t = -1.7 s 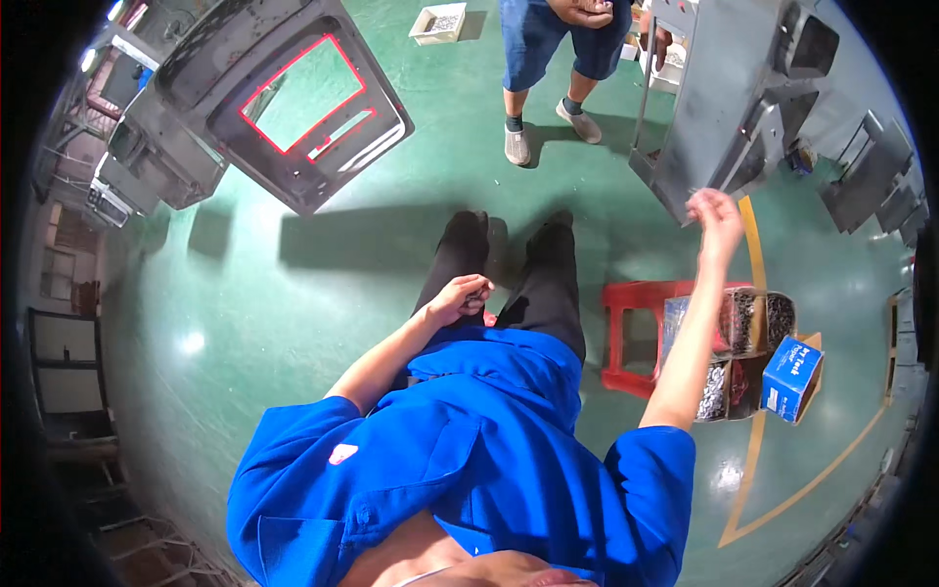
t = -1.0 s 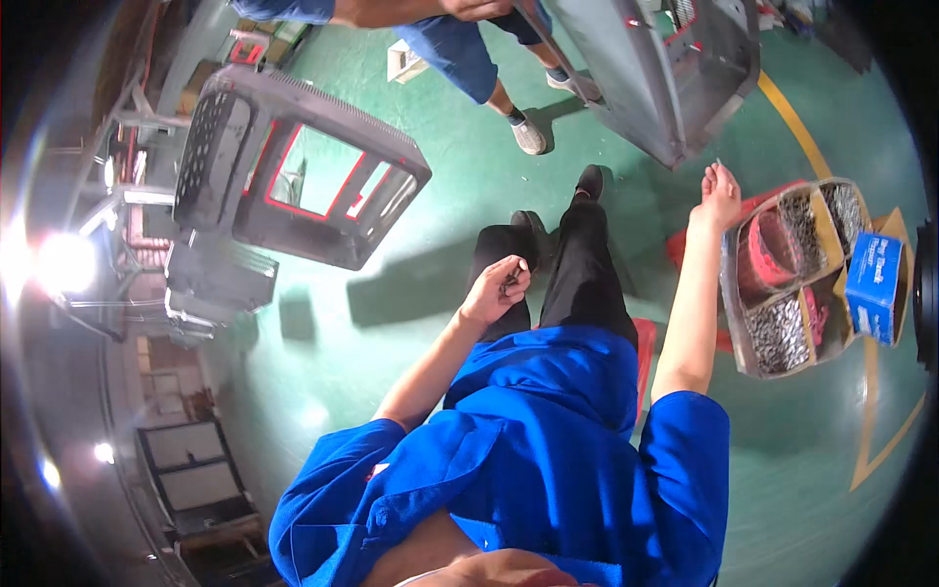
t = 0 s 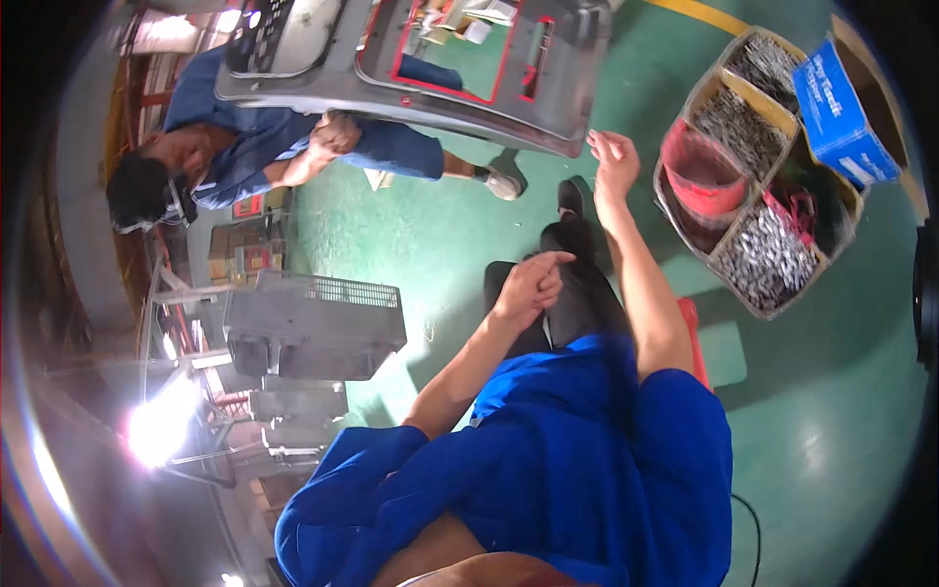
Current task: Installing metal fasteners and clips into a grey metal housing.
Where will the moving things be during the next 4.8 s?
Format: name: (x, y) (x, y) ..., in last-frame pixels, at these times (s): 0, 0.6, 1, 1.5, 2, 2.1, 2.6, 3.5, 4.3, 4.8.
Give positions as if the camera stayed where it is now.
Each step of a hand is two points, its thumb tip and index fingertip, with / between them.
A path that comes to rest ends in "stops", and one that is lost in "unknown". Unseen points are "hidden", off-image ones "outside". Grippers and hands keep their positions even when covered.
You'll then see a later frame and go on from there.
grey metal housing with red-edged openings: (433, 62) (433, 62) (367, 83) (361, 120) (363, 144) (366, 143) (372, 140) (369, 134) (354, 164) (351, 164)
handful of small metal fasteners: hidden (537, 298) (530, 299) (511, 314) (516, 315) (520, 312) (529, 311) hidden hidden hidden
left hand: (551, 257)/(571, 260) (538, 274)/(558, 277) (528, 278)/(543, 274) (506, 297)/(518, 293) (511, 296)/(522, 293) (515, 294)/(526, 290) (523, 292)/(535, 286) (420, 251)/(421, 238) (432, 250)/(429, 234) (439, 250)/(431, 236)
right hand: (597, 133)/(601, 133) (559, 150)/(561, 150) (536, 189)/(537, 189) (371, 36)/(374, 29) (360, 45)/(360, 36) (358, 46)/(358, 38) (368, 47)/(370, 39) (349, 83)/(360, 69) (312, 190)/(311, 185) (327, 147)/(329, 137)

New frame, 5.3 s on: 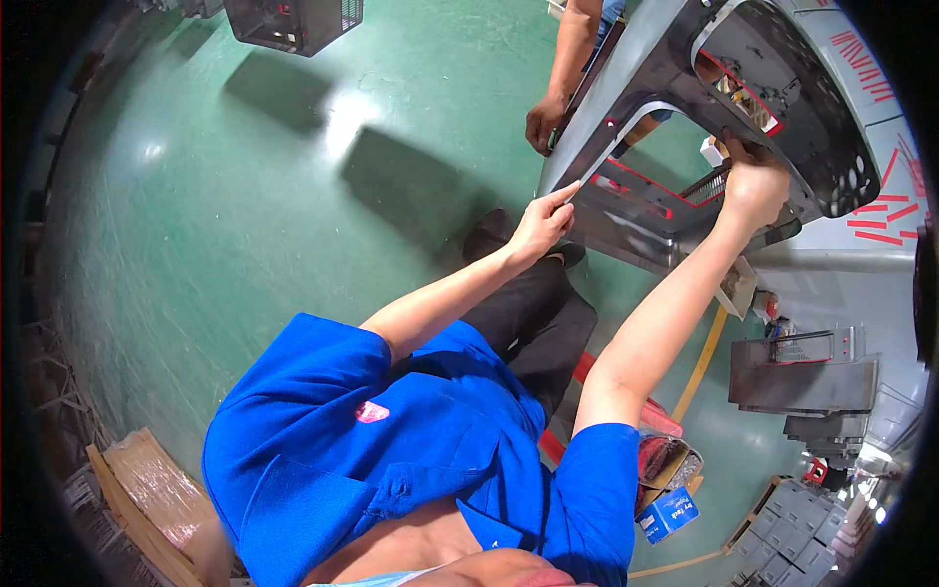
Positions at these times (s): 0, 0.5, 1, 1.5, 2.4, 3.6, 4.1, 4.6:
grey metal housing with red-edged openings: (704, 135) (713, 146) (721, 131) (698, 135) (683, 128) (685, 147) (681, 147) (644, 128)
left hand: (572, 208)/(580, 184) (574, 207)/(581, 183) (565, 206)/(571, 178) (565, 202)/(566, 173) (574, 201)/(565, 177) (651, 288)/(656, 296) (634, 259)/(636, 248) (596, 245)/(612, 222)
right hand: (733, 134)/(741, 147) (745, 146)/(748, 153) (685, 98)/(695, 93) (682, 46)/(698, 32) (672, 42)/(681, 39) (655, 309)/(659, 308) (685, 281)/(686, 278) (665, 243)/(664, 245)

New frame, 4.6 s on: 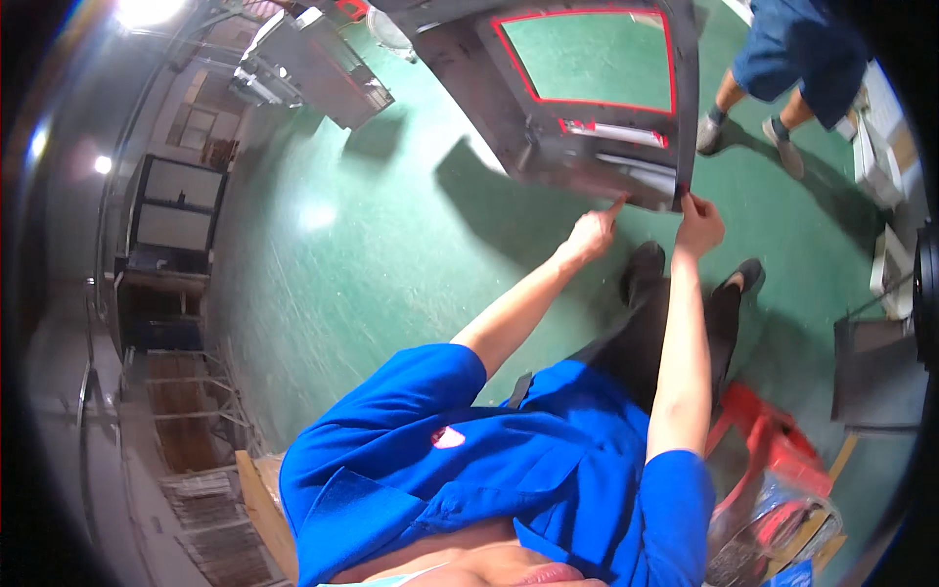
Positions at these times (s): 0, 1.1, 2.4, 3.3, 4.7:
grey metal housing with red-edged openings: (565, 66) (522, 36) stops
grey metal housing with red-edged openings: (880, 367) (880, 367) (920, 296) (907, 270) (907, 270)
handful of small metal fasteners: hidden hidden (711, 379) (730, 363) (717, 342)
left hand: (609, 224)/(621, 191) (681, 233)/(695, 255) (735, 370)/(743, 371) (755, 344)/(774, 326) (738, 316)/(751, 314)
right hand: (687, 192)/(692, 197) (678, 278)/(683, 269) (891, 376)/(899, 376) (763, 360)/(767, 351) unknown

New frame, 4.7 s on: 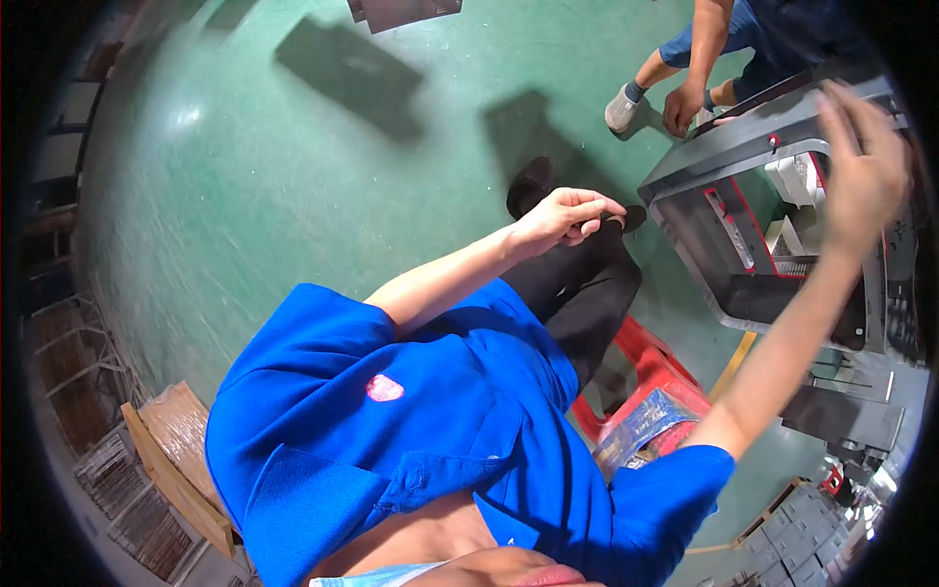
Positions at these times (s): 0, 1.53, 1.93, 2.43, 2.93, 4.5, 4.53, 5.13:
grey metal housing with red-edged openings: (785, 227) (779, 220) (774, 204) (773, 209) (766, 204) (798, 173) (793, 166) (777, 161)
left hand: (604, 205)/(620, 208) (622, 140)/(621, 140) (617, 128)/(616, 126) (612, 123)/(606, 121) (600, 196)/(610, 198) (710, 234)/(720, 247) (707, 236)/(718, 247) (702, 236)/(710, 245)

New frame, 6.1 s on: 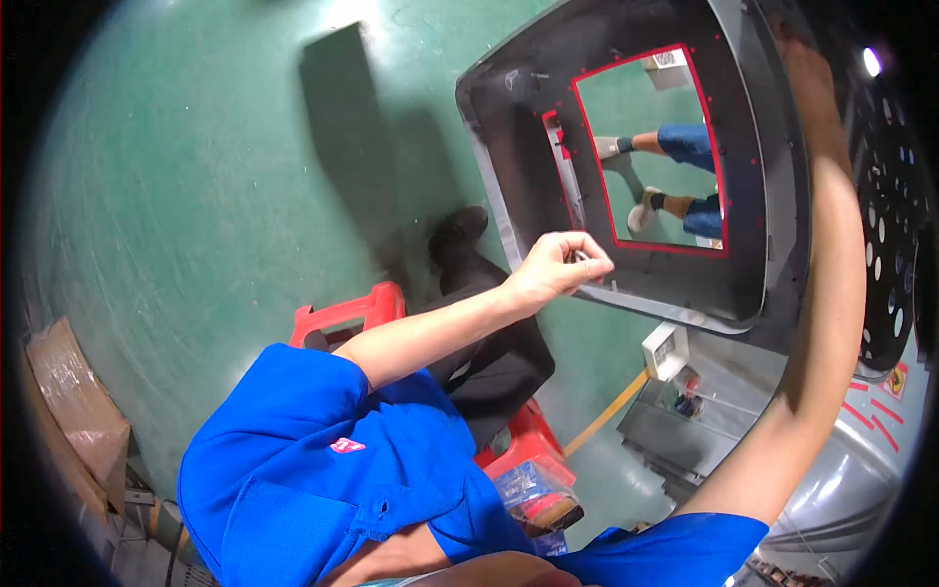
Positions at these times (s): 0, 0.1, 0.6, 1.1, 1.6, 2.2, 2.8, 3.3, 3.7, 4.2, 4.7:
grey metal housing with red-edged openings: (682, 169) (692, 161) (744, 160) (697, 138) (691, 130) (685, 119) (685, 106) (662, 88) (679, 111) (672, 173) (672, 173)
handful of small metal fasteners: (575, 258) (581, 263) (721, 192) hidden hidden hidden hidden hidden hidden (638, 275) (610, 167)
left hand: (611, 268)/(606, 271) (612, 262)/(602, 274) (706, 113)/(711, 202) (638, 242)/(645, 251) (639, 257)/(644, 262) (645, 256)/(650, 261) (649, 226)/(657, 233) (662, 208)/(667, 218) (664, 219)/(669, 230) (653, 247)/(684, 234) (630, 144)/(650, 127)
right hand: (771, 49)/(773, 25) (777, 47)/(778, 18) (729, 209)/(747, 178) (821, 80)/(814, 63) (806, 59)/(800, 52) (845, 93)/(844, 76) (835, 194)/(840, 179) (854, 194)/(853, 168) (860, 192)/(859, 165) (659, 286)/(670, 262) (848, 185)/(854, 185)

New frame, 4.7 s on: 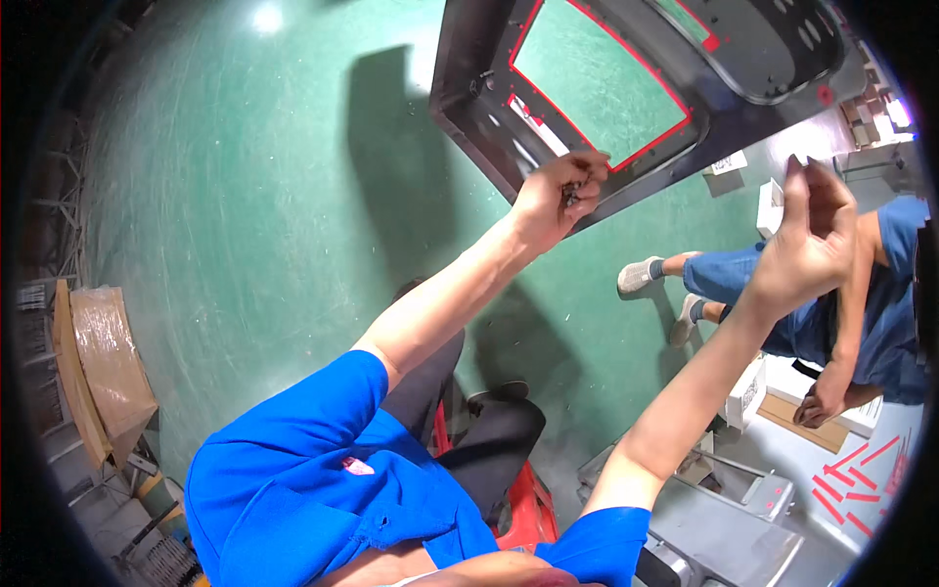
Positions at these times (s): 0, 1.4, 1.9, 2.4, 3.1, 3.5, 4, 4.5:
grey metal housing with red-edged openings: (631, 81) (640, 32) (630, 23) (599, 27) (571, 37) (557, 49) stops
handful of small metal fasteners: (571, 192) hidden hidden hidden hidden (563, 324) (545, 458) (512, 402)
left hand: (587, 172)/(610, 158) (638, 130)/(628, 186) (675, 104)/(680, 125) (670, 133)/(675, 117) (603, 121)/(613, 132) (578, 316)/(577, 324) (562, 448)/(552, 458) (536, 390)/(523, 403)
right hand: (793, 166)/(801, 165) (775, 113)/(795, 107) (719, 150)/(725, 143) (678, 151)/(684, 152) (611, 179)/(622, 187) (545, 547)/(542, 545) outside outside

